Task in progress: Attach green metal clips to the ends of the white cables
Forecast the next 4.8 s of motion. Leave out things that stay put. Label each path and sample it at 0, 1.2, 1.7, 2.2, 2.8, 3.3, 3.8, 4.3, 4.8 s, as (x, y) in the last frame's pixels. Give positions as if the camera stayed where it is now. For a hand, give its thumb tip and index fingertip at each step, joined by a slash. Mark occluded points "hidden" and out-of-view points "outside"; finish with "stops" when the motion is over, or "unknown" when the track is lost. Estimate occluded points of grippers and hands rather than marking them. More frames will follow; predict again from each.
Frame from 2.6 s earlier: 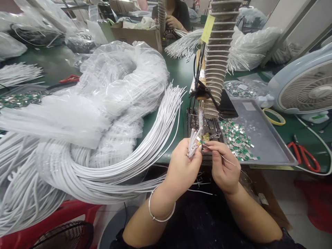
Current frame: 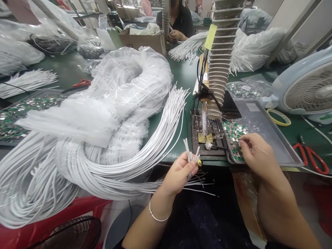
bunch of white cables: (190, 156) (203, 161) (202, 162) (201, 165) (190, 155) (193, 153) (191, 152) (190, 153) (189, 148)
thin solder wire: (260, 149) hidden hidden hidden (227, 163) (228, 162) (228, 163) (228, 164) (231, 171)
green metal clip: hidden hidden hidden (210, 170) (208, 157) (207, 152) (206, 153) (206, 153) (204, 150)
left hand: (197, 161)/(196, 161) (208, 171)/(212, 174) (212, 174)/(207, 172) (210, 175)/(207, 176) (200, 157)/(201, 160) (205, 154)/(205, 156) (205, 153)/(203, 155) (206, 154)/(204, 154) (204, 150)/(201, 152)

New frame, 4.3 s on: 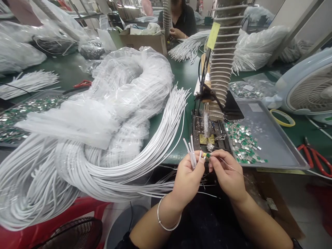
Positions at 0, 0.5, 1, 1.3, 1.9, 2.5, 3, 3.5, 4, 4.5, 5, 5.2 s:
bunch of white cables: (192, 155) (190, 150) (191, 148) (192, 146) (192, 145) (192, 145) (192, 146) (193, 145) (192, 145) (192, 147) (190, 153) (191, 154)
thin solder wire: (231, 167) (235, 175) (232, 171) (231, 168) (231, 167) (231, 166) (230, 167) (230, 166) (230, 165) (233, 167) (228, 166) (226, 168)
green metal clip: (208, 156) (206, 152) (208, 149) (209, 146) (210, 146) (211, 145) (209, 147) (210, 146) (210, 145) (209, 148) (207, 157) (207, 158)
left hand: (208, 156)/(206, 156) (206, 153)/(203, 155) (207, 151)/(204, 152) (206, 148)/(204, 149) unknown
right hand: (211, 157)/(210, 158) (225, 166)/(224, 155) (218, 161)/(212, 157) (218, 158)/(212, 154) (219, 157)/(213, 153) (218, 156)/(212, 152) (218, 158)/(212, 153) (218, 156)/(212, 152) (219, 155)/(211, 151) (220, 158)/(214, 152) (212, 159)/(207, 159) (214, 159)/(208, 158)

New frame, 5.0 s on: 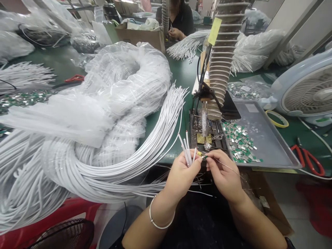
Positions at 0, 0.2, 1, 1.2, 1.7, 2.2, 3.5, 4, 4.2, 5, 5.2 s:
bunch of white cables: (187, 153) (188, 153) (189, 147) (190, 145) (190, 143) (189, 143) (191, 143) (190, 144) (190, 147) (190, 153) (190, 154)
thin solder wire: (225, 165) (223, 167) (229, 164) (229, 164) (227, 161) (227, 160) (227, 160) (228, 161) (227, 163) (254, 169) (264, 153)
green metal clip: (204, 156) (204, 157) (204, 147) (203, 145) (203, 143) (202, 142) (203, 142) (204, 142) (203, 146) (199, 160) (198, 164)
left hand: (202, 157)/(199, 158) (202, 158)/(201, 160) (203, 152)/(202, 153) (203, 149)/(202, 151) (203, 147)/(202, 148) (202, 147)/(201, 148) (203, 147)/(204, 147) (203, 147)/(203, 149) (203, 151)/(203, 151) unknown
right hand: (209, 159)/(205, 158) (211, 159)/(205, 157) (217, 158)/(210, 154) (215, 157)/(210, 154) (215, 154)/(208, 150) (214, 153)/(208, 150) (214, 153)/(208, 150) (215, 155)/(208, 151) (215, 156)/(208, 154) (239, 159)/(233, 152) (243, 146)/(241, 145)

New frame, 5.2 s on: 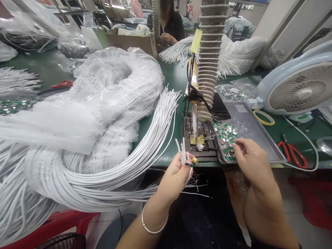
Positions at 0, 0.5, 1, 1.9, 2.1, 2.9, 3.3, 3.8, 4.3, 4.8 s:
bunch of white cables: (183, 156) (185, 157) (185, 157) (182, 155) (182, 154) (182, 152) (182, 150) (181, 147) stops
thin solder wire: (252, 151) (248, 145) (224, 166) (215, 166) (220, 172) (219, 168) (219, 166) (217, 162) stops
green metal clip: (191, 165) (192, 167) (194, 170) (194, 168) (194, 166) (195, 164) (194, 163) (194, 159) stops
green metal clip: hidden hidden (202, 159) (197, 154) (196, 153) (199, 151) (199, 149) (198, 146) stops
left hand: (193, 158)/(192, 160) (196, 158)/(194, 161) (197, 157)/(196, 160) (196, 157)/(193, 163) (194, 156)/(192, 161) (195, 154)/(193, 160) (196, 152)/(193, 159) (197, 150)/(193, 156) stops
right hand: (234, 145)/(232, 144) (231, 142)/(228, 141) (209, 159)/(203, 159) (204, 159)/(196, 151) (210, 163)/(205, 149) (208, 161)/(201, 158) (208, 160)/(201, 156) (207, 157)/(201, 152) stops

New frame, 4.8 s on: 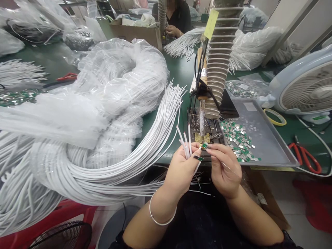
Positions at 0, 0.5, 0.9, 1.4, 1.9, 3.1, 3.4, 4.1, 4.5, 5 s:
bunch of white cables: (187, 145) (188, 152) (190, 152) (189, 148) (189, 144) (190, 151) (183, 154) (182, 168) (177, 181) (181, 182)
thin solder wire: (225, 164) (227, 165) (225, 167) (230, 162) (226, 160) (226, 160) (228, 165) (228, 181) (232, 189) (238, 202)
green metal clip: (199, 158) (200, 165) (201, 167) (201, 164) (201, 160) hidden hidden hidden hidden hidden
green metal clip: (205, 145) (205, 154) (205, 154) (202, 147) (202, 144) (203, 150) (207, 165) (199, 180) (201, 191) (202, 192)
left hand: (203, 149)/(199, 156) (202, 155)/(200, 160) (203, 157)/(203, 161) (203, 153)/(200, 157) (201, 149)/(199, 153) (200, 156)/(202, 159) (193, 156)/(195, 159) (193, 172)/(197, 180) (188, 184)/(190, 193) (190, 183)/(195, 190)
right hand: (213, 157)/(206, 152) (212, 156)/(206, 154) (212, 156)/(206, 153) (218, 156)/(212, 151) (213, 154)/(207, 150) (214, 155)/(206, 152) (215, 162)/(206, 159) (213, 177)/(206, 176) (206, 167)/(202, 165) (198, 171)/(198, 167)

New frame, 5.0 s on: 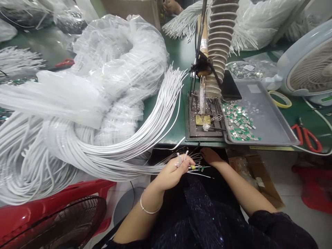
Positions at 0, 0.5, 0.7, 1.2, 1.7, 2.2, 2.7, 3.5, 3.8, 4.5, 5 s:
bunch of white cables: (181, 160) (204, 163) (205, 160) (188, 142) (186, 137) (185, 134) (188, 133) (188, 132) (188, 133) (188, 133) (187, 129)
thin solder wire: (234, 175) (239, 187) (247, 180) (254, 134) (254, 131) (241, 143) (225, 141) (224, 143) (225, 144) (223, 145) (228, 148)
green metal clip: (201, 168) (201, 166) (201, 166) (201, 163) (199, 161) (200, 161) (198, 160) stops
green metal clip: hidden hidden hidden hidden hidden (219, 132) (205, 133) (203, 134) (203, 134) (204, 133) (202, 130)
left hand: (190, 160)/(194, 167) (210, 161)/(216, 168) (215, 165)/(216, 170) (200, 142)/(199, 148) (197, 136)/(197, 142) (199, 133)/(201, 139) (203, 134)/(199, 140) (203, 134)/(199, 140) (203, 135)/(199, 140) (203, 135)/(199, 140) (201, 132)/(197, 137)
right hand: (198, 155)/(198, 152) (221, 171)/(213, 172) (222, 167)/(217, 169) (241, 127)/(236, 125) (238, 120)/(234, 120) (225, 135)/(221, 132) (211, 135)/(207, 133) (208, 137)/(206, 137) (208, 137)/(206, 137) (211, 138)/(206, 135) (216, 143)/(212, 134)

